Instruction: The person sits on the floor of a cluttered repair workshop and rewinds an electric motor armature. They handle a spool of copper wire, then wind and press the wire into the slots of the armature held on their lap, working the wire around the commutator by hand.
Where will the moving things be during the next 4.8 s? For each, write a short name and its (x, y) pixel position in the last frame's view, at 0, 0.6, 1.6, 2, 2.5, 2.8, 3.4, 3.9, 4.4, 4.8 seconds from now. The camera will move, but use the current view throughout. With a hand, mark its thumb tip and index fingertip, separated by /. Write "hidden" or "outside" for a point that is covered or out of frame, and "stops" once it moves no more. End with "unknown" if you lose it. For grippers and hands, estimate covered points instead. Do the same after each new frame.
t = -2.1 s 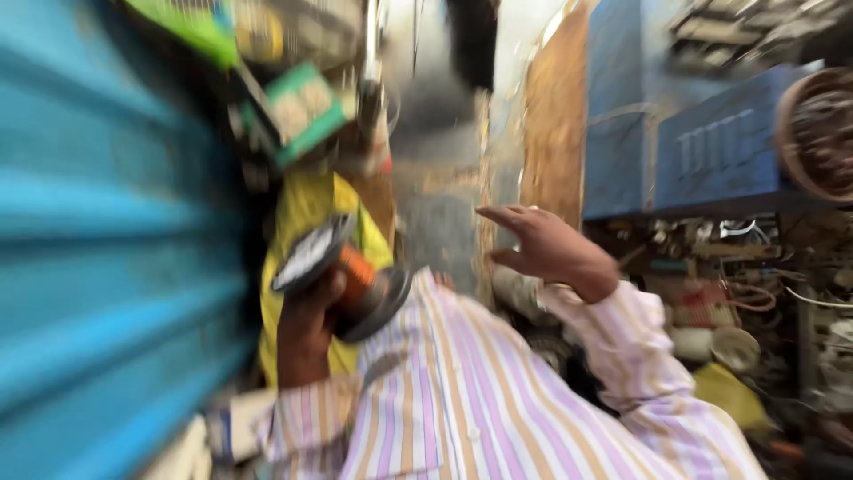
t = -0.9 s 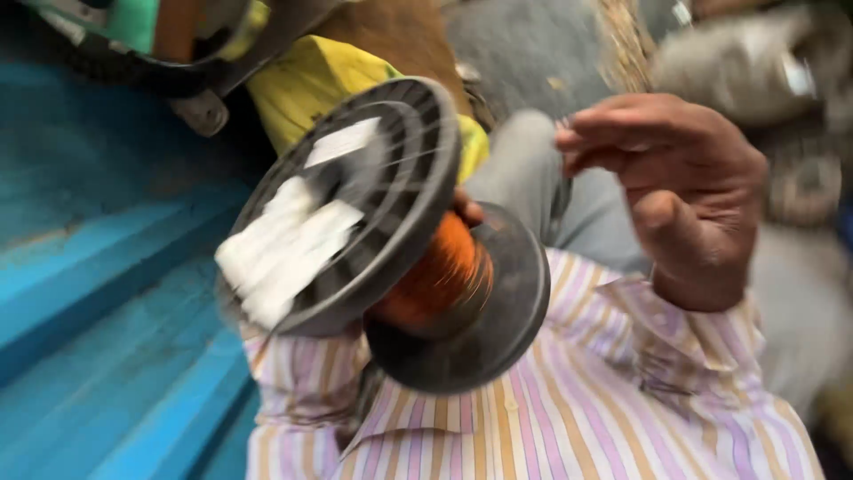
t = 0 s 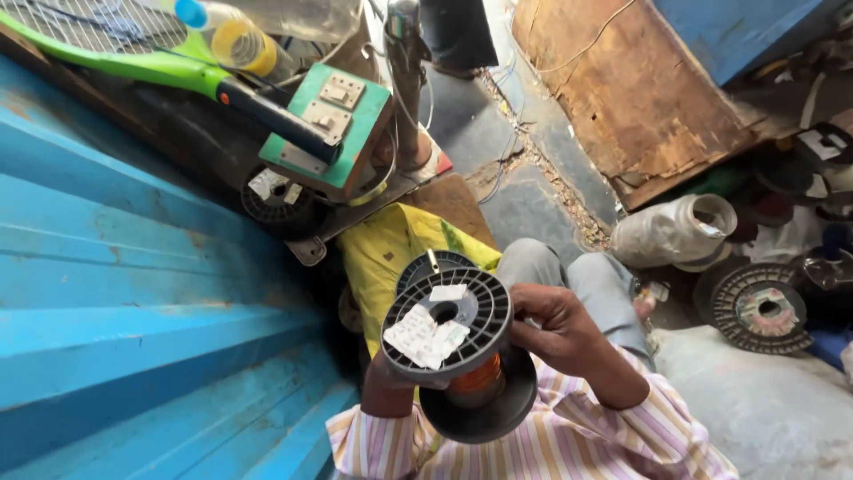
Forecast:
black spool of copper wire: (460, 347) (461, 320) (480, 336) (480, 331) (487, 342) (479, 354) (476, 344) (482, 341) (476, 337) (490, 332)
left hand: (416, 339)/(426, 298) (462, 351)/(451, 288) (467, 369)/(452, 298) (469, 366)/(449, 293) (483, 378)/(455, 303) (430, 336)/(453, 308) (449, 364)/(443, 302) (453, 350)/(461, 296) (431, 328)/(499, 282) (457, 333)/(481, 284)
right hand: (501, 332)/(491, 325) (505, 311)/(498, 304) (523, 331)/(508, 305) (520, 337)/(509, 320) (523, 336)/(509, 320) (532, 315)/(523, 312) (528, 327)/(511, 305) (527, 307)/(514, 300) (596, 282)/(588, 284) (681, 271)/(671, 272)

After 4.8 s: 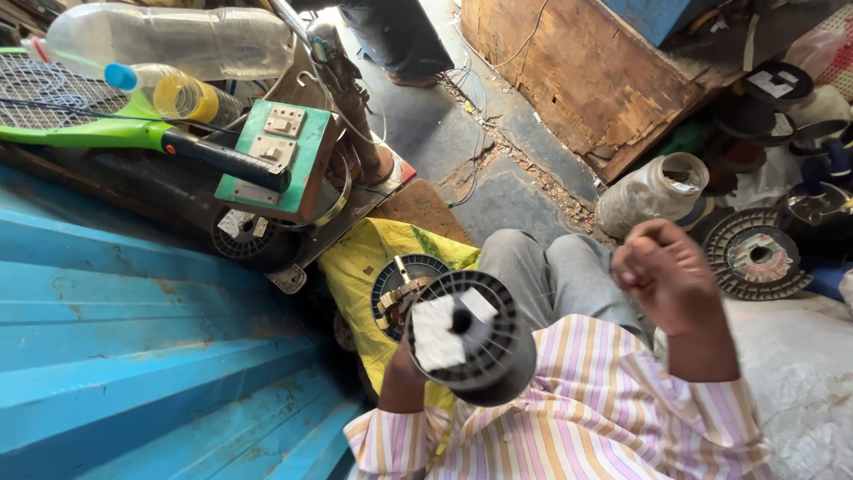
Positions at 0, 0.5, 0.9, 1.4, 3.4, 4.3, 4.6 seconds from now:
black spool of copper wire: (471, 336) (515, 319) (516, 290) (568, 309) (714, 193) (530, 200) (522, 206)
left hand: (436, 342)/(458, 291) (535, 351)/(536, 282) (523, 307)/(495, 262) (558, 341)/(548, 269) (407, 343)/(394, 331) (535, 251)/(529, 242) (533, 247)/(525, 241)
right hand: (642, 246)/(635, 249) (659, 247)/(652, 244) outside (539, 365)/(564, 302) (724, 230)/(763, 188) (535, 208)/(535, 204) (530, 219)/(528, 215)

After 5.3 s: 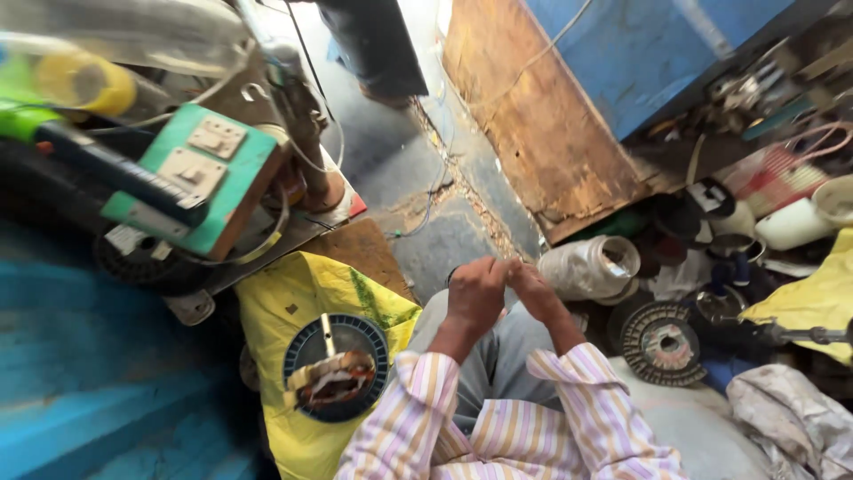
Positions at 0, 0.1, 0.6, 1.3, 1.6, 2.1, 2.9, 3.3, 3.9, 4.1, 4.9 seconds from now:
motor armature with copper windings: (333, 381) (333, 381) (333, 381) (333, 381) (333, 381) (333, 381) (367, 358) (364, 347) (372, 339) (373, 335) (360, 353)
left hand: (501, 277)/(503, 271) (501, 284)/(494, 289) (481, 382)/(466, 384) (444, 454)/(426, 456) (442, 462)/(425, 468) (397, 458)/(378, 460) (353, 393)/(301, 391) (342, 376)/(297, 360) (348, 357)/(319, 351) (348, 355)/(322, 341) (349, 373)/(336, 377)
right hand: (513, 265)/(494, 269) (512, 275)/(501, 275) (494, 342)/(481, 338) (538, 413)/(543, 398) (469, 419)/(462, 416) (450, 407)/(452, 407) (430, 394)/(434, 379) (378, 354)/(381, 341) (400, 355)/(397, 335) (399, 353)/(393, 333) (410, 350)/(412, 340)

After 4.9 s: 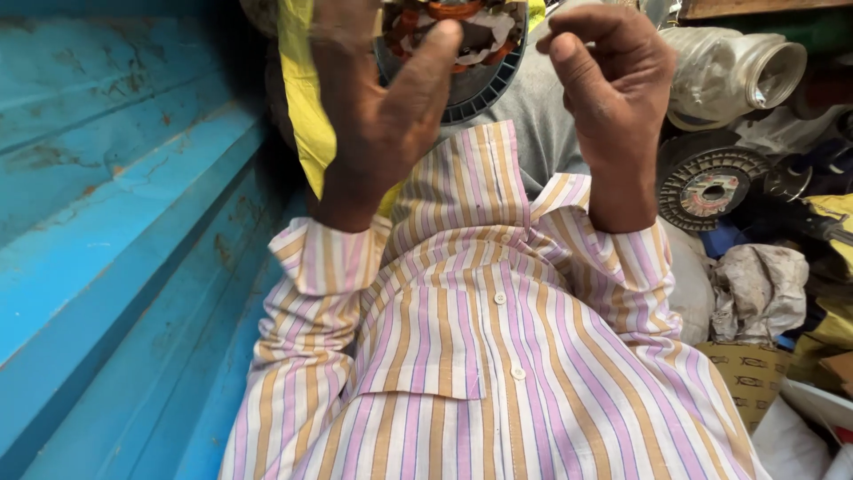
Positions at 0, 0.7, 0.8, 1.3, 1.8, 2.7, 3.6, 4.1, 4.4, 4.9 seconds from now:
motor armature with copper windings: (450, 27) (462, 11) (459, 14) outside outside outside (446, 16) (449, 29) (463, 15) (458, 11)
left hand: (442, 43)/(445, 26) (486, 20)/(465, 16) (472, 35)/(455, 36) (452, 39)/outside (483, 61)/(468, 32) (486, 51)/(470, 46) (462, 18)/(434, 9) (462, 13)/(445, 3) (456, 39)/(441, 38) (412, 97)/(397, 93)
right hand: (558, 44)/(562, 30) (512, 61)/(515, 49) (514, 64)/(516, 55) (468, 61)/(464, 11) (513, 84)/(509, 57) (541, 17)/outside (507, 38)/outside (506, 49)/(518, 4) (514, 44)/outside (531, 63)/(564, 12)

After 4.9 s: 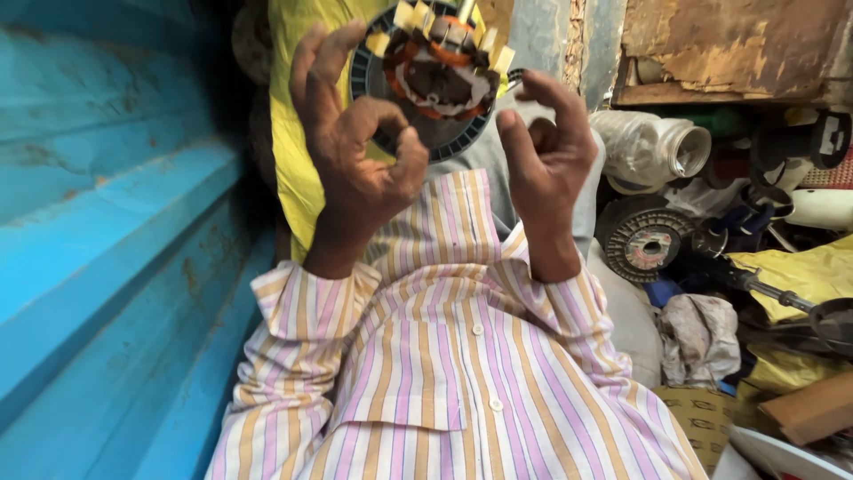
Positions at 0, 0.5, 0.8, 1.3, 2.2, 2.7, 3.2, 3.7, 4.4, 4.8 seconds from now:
motor armature with copper windings: (441, 69) (441, 69) (441, 69) (446, 63) (449, 50) (448, 53) (453, 56) (456, 54) (440, 80) (434, 36)
left hand: (407, 136)/(395, 132) (505, 204)/(490, 134) (474, 157)/(463, 138) (427, 49)/(414, 46) (439, 86)/(429, 73) (437, 84)/(428, 77) (435, 82)/(425, 72) (439, 79)/(428, 70) (430, 90)/(421, 83) (434, 60)/(426, 46)
right hand: (506, 114)/(531, 77) (495, 140)/(508, 134) (477, 162)/(492, 149) outside outside outside outside outside (684, 36)/outside (649, 149)/(714, 81)

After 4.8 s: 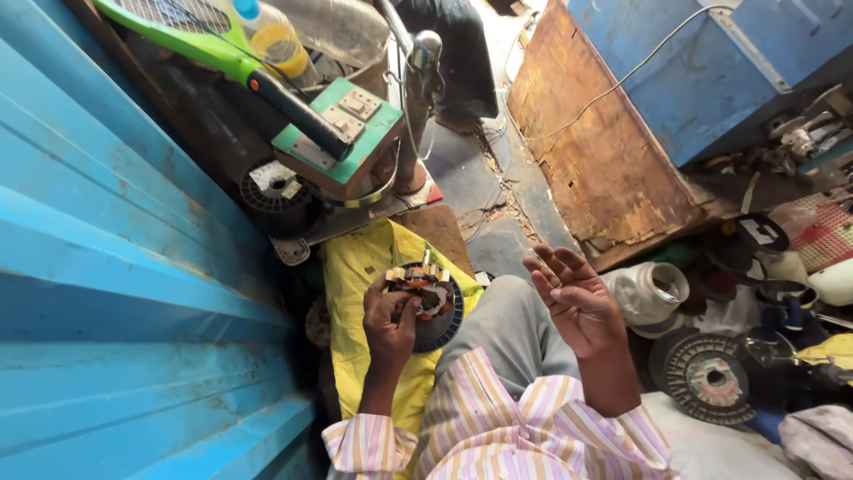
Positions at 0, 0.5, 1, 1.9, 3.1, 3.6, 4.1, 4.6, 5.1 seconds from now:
motor armature with copper windings: (418, 289) (414, 287) (433, 293) (436, 302) (432, 299) (429, 295) (428, 296) (427, 306) (424, 302)
right hand: (555, 296)/(558, 252) (610, 314)/(614, 241) (576, 293)/(587, 224) (554, 285)/(554, 237) (577, 269)/(574, 233) (568, 284)/(570, 236) (749, 369)/(693, 293) (723, 246)/(597, 185) (647, 237)/(549, 201)

